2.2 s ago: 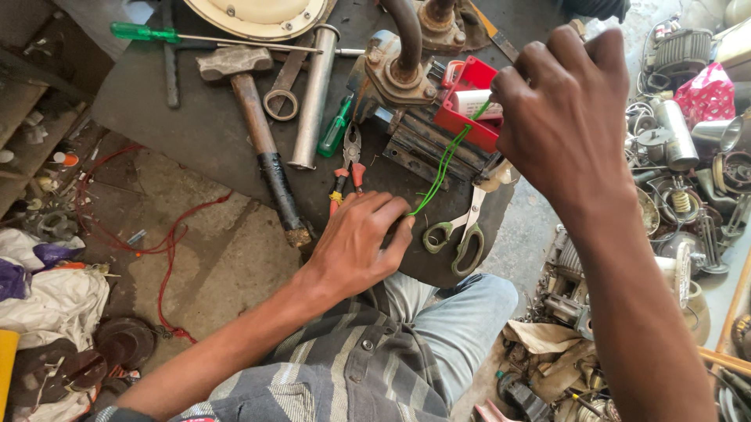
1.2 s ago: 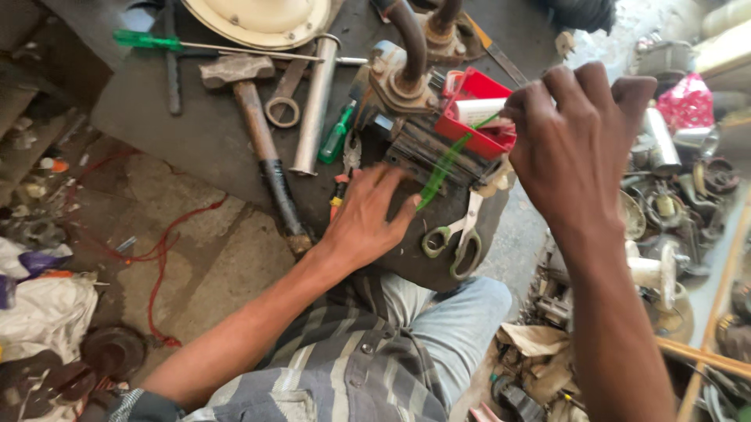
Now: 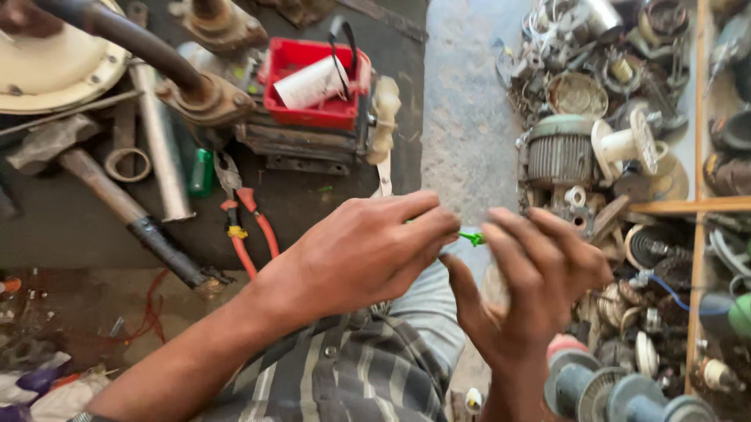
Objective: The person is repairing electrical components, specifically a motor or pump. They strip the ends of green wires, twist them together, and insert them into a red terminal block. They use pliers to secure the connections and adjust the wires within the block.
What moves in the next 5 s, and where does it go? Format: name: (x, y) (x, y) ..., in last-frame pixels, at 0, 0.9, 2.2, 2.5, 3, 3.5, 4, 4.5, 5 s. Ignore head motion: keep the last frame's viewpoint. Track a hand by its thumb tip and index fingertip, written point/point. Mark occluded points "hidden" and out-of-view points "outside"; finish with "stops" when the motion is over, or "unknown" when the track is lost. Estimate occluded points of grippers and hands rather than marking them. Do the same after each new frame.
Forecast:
green wire: (472, 238) (443, 306) (452, 297) (454, 303) (439, 330) (445, 302) (453, 299) (462, 298) (478, 308)
left hand: (442, 254)/(447, 234) (432, 294)/(434, 285) (456, 285)/(447, 282) (439, 296)/(457, 289) (414, 324)/(446, 315) (441, 300)/(445, 288) (447, 299)/(449, 297) (439, 299)/(464, 288) (448, 299)/(464, 289)
right hand: (465, 247)/(490, 239) (431, 309)/(435, 299) (461, 290)/(463, 272) (457, 295)/(473, 289) (452, 328)/(465, 315) (453, 306)/(459, 298) (454, 303)/(468, 292) (468, 312)/(462, 313) (511, 314)/(498, 332)

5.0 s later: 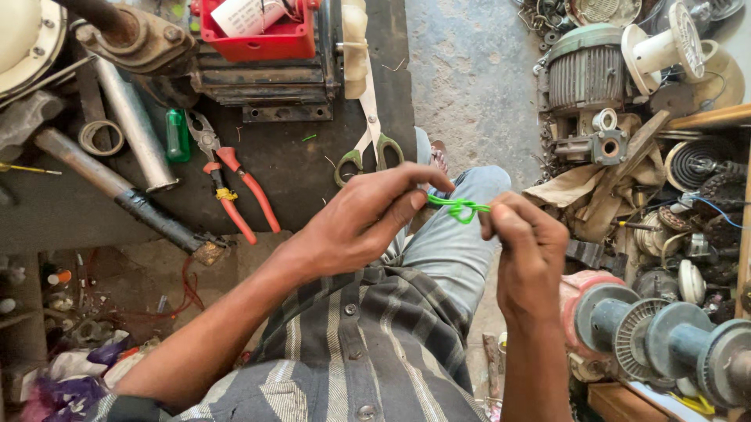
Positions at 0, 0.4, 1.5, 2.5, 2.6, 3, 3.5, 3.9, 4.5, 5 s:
green wire: (458, 207) (423, 208) (396, 200) (375, 199) (370, 196) (331, 196) (202, 104) (54, 89) outside outside
left hand: (419, 198)/(437, 186) (381, 197)/(385, 171) (332, 207)/(335, 163) (374, 217)/(382, 184) (365, 214)/(376, 178) (333, 211)/(338, 187) (192, 163)/(204, 151) (44, 130)/(75, 98) (60, 92)/(101, 77) outside
right hand: (498, 211)/(486, 235) (406, 241)/(433, 194) (415, 208)/(412, 191) (419, 200)/(418, 175) (408, 198)/(402, 176) (360, 184)/(371, 185) (230, 85)/(237, 67) (86, 66)/(27, 42) outside outside

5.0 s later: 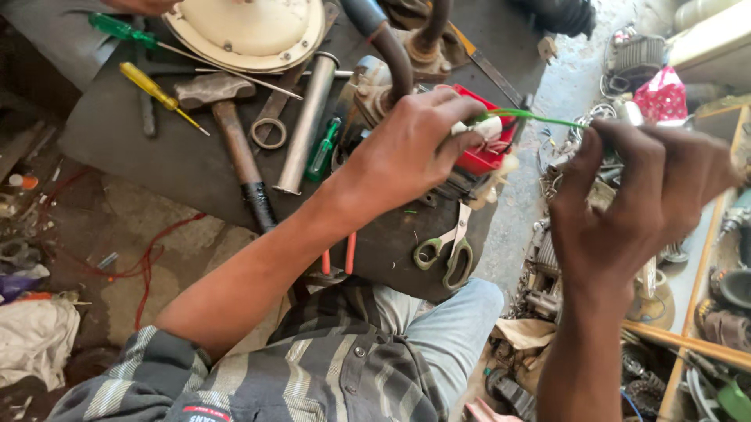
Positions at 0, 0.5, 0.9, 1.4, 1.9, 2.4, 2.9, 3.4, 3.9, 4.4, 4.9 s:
green wire: (516, 114) (497, 141) (486, 140) (475, 140) (457, 162) (456, 164) (449, 178) (443, 185) (459, 182) (531, 160) hidden
left hand: (480, 132)/(485, 108) (484, 146)/(488, 134) (448, 156)/(465, 123) (436, 179)/(435, 171) (444, 170)/(450, 180) (423, 192)/(425, 207) (396, 249)/(394, 257) (392, 237)/(388, 243) (400, 245)/(397, 256) (533, 169)/(534, 141) (531, 169)/(549, 131)
right hand: (594, 166)/(599, 153) (518, 152)/(509, 132) (484, 155)/(480, 135) (474, 149)/(480, 139) (473, 155)/(461, 142) (497, 153)/(498, 127) (499, 143)/(479, 127) (510, 167)/(496, 166) (549, 164)/(543, 150) (565, 199)/(593, 173) (550, 205)/(571, 166)

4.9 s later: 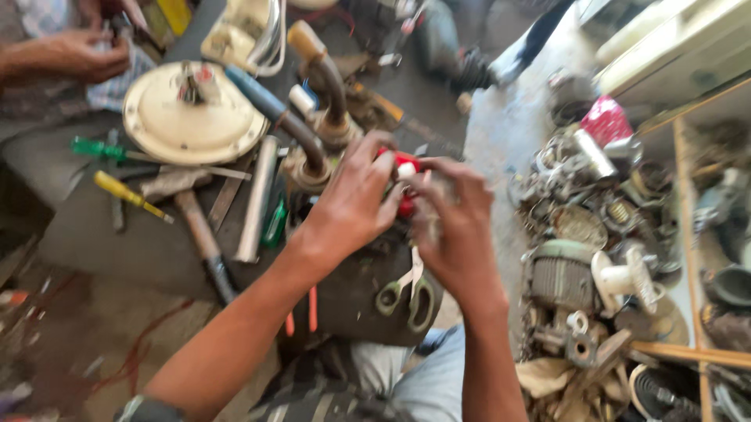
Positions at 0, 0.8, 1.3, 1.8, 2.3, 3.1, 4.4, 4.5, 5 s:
green wire: hidden hidden (403, 200) (395, 239) (388, 240) hidden (399, 200) stops
left hand: (398, 189)/(393, 155) (396, 188)/(386, 177) (408, 183)/(410, 176) (411, 180)/(407, 174) (405, 173)/(402, 167) (404, 173)/(399, 168) (401, 181)/(406, 174) (402, 183)/(408, 175) (400, 189)/(406, 179)
right hand: (415, 215)/(411, 178) (420, 207)/(425, 197) (434, 189)/(441, 182) (420, 191)/(433, 177) (413, 220)/(408, 201) (425, 195)/(432, 187) (415, 193)/(434, 176) (414, 193)/(432, 177) (412, 194)/(422, 186)

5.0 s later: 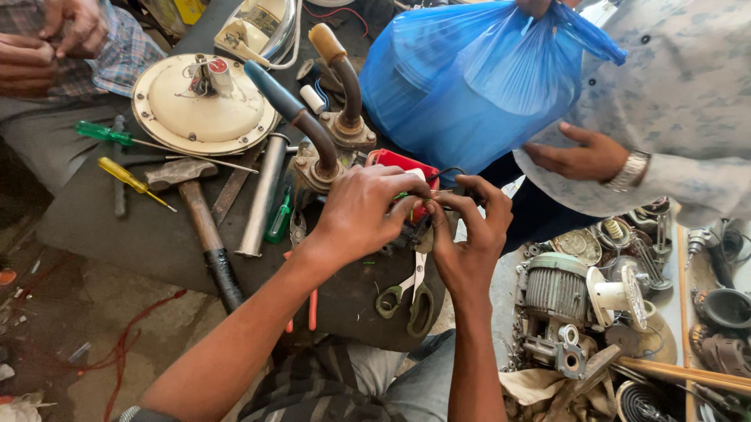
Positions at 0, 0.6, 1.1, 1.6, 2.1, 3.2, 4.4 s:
green wire: (411, 213) (404, 200) hidden hidden hidden (395, 182) (404, 187)
left hand: (417, 201)/(424, 191) (424, 204)/(427, 194) (429, 192)/(429, 185) (424, 196)/(427, 185) (424, 198)/(426, 191) (401, 189)/(405, 170) (413, 197)/(412, 176)
right hand: (428, 206)/(439, 199) (447, 204)/(441, 201) (436, 213)/(443, 205) (453, 201)/(437, 187) (453, 199)/(437, 186) (421, 199)/(424, 207) (429, 202)/(427, 185)

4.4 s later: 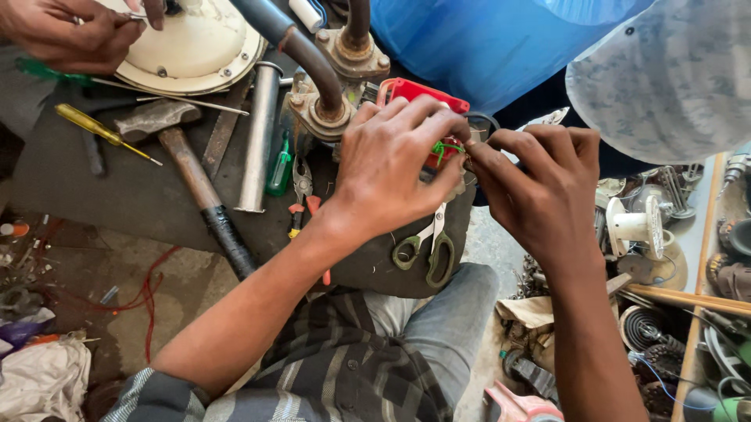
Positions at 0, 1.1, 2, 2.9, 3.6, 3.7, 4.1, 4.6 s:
green wire: (442, 148) hidden hidden hidden hidden (434, 150) (438, 161) (442, 165)
left hand: (456, 162)/(456, 133) (452, 164)/(456, 154) (447, 165)/(450, 153) (449, 165)/(454, 155) (449, 185)/(453, 164) (453, 181)/(458, 164) (453, 180)/(460, 173) (471, 202)/(475, 193)
right hand: (473, 164)/(473, 143) (459, 165)/(470, 159) (470, 160)/(466, 150) (475, 168)/(484, 164) (481, 162)/(487, 171) (483, 167)/(482, 174) (487, 182)/(481, 197) (301, 290)/(308, 237)

